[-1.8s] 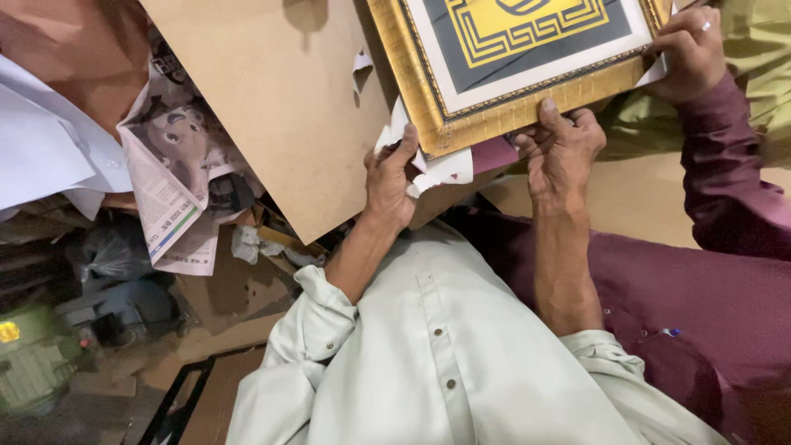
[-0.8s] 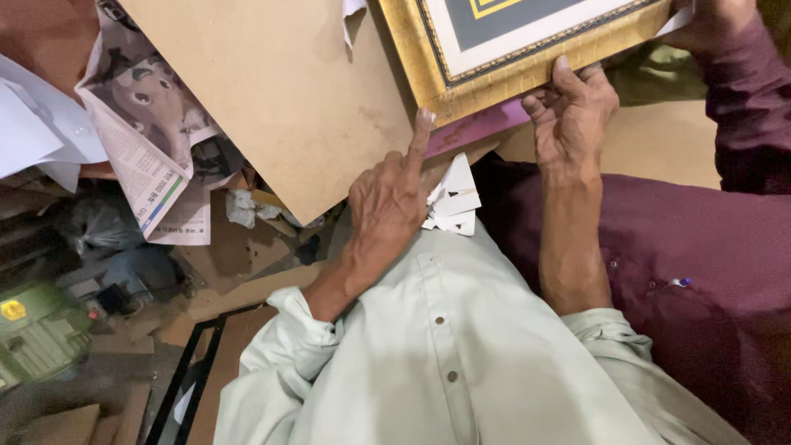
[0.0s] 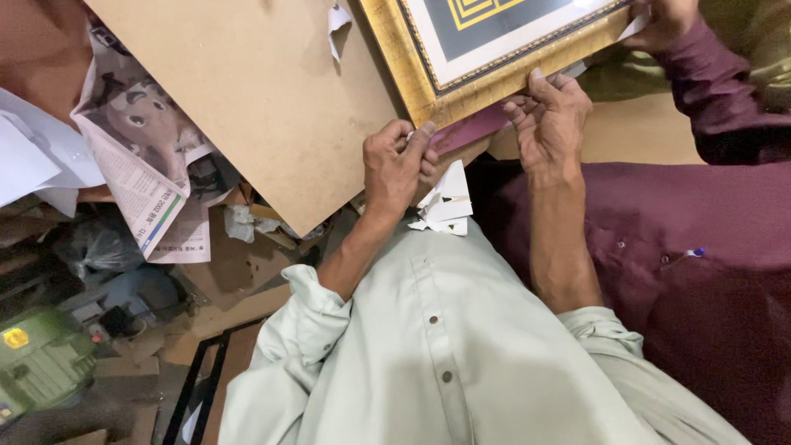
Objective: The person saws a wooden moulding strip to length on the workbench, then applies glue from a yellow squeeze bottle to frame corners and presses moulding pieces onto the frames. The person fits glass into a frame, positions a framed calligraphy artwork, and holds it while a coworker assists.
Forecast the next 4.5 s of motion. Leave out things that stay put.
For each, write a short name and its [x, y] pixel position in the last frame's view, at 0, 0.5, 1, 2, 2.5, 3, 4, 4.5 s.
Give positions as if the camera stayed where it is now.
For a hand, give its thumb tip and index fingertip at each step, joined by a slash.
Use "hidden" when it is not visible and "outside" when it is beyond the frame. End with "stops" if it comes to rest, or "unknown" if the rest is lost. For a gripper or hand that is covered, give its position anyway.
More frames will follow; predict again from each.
gold-framed calligraphy artwork: [488, 25] outside outside outside outside outside outside outside
torn white paper wrapping: [633, 27] [633, 27] [633, 27] [633, 27] [633, 27] [633, 27] [633, 27] [639, 84]
left hand: [432, 125]/[426, 146] [417, 198]/[413, 191] [512, 146]/[492, 144] [428, 117]/[430, 102] [500, 120]/[507, 95] [507, 115]/[499, 85] [473, 110]/[486, 76] [475, 111]/[484, 80]
right hand: [540, 67]/[533, 70] [507, 87]/[508, 90] [586, 70]/[601, 60] [574, 97]/[587, 81] [556, 53]/[569, 31] [592, 95]/[616, 74] [545, 77]/[560, 77] [544, 92]/[553, 83]

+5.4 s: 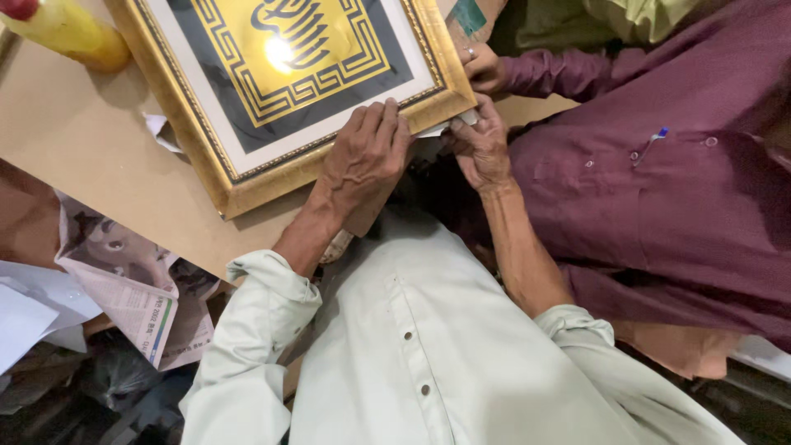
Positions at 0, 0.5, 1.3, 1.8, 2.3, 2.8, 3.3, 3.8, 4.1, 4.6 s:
gold-framed calligraphy artwork: [284, 49] [263, 20] [267, 18] [276, 22] [304, 57] [285, 25] outside [402, 4] [497, 30] hidden
torn white paper wrapping: [455, 122] [428, 128] hidden hidden hidden hidden hidden hidden hidden [399, 94]
left hand: [405, 139]/[396, 113] [400, 139]/[392, 118] [400, 141]/[395, 126] [398, 143]/[398, 126] [404, 154]/[398, 139] [401, 163]/[394, 148] [404, 185]/[405, 156] [320, 238]/[305, 229] [262, 195]/[238, 186] [362, 318]/[370, 288]
right hand: [456, 119]/[462, 95] [446, 110]/[451, 89] [423, 140]/[422, 114] [438, 112]/[437, 94] [476, 98]/[471, 87] [452, 107]/[445, 85] [354, 21]/outside [309, 50]/[264, 86] [414, 38]/[365, 28] [411, 209]/[414, 203]

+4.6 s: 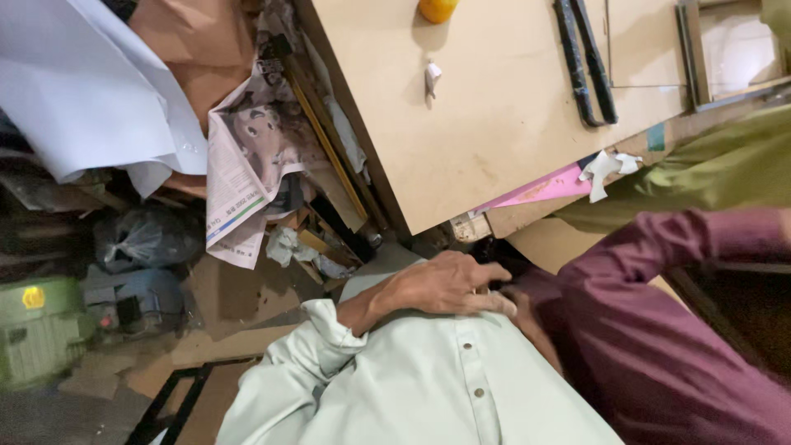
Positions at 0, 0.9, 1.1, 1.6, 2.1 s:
small white paper scrap: [431, 79] [528, 139] hidden hidden hidden
yellow glue squeeze bottle: [436, 9] [436, 9] [436, 9] outside [475, 91]
left hand: [504, 314]/[506, 296] [505, 158]/[514, 109] [489, 109]/[483, 59] [459, 12]/outside [485, 104]/[470, 52]
right hand: [507, 262]/[504, 260] outside outside outside outside

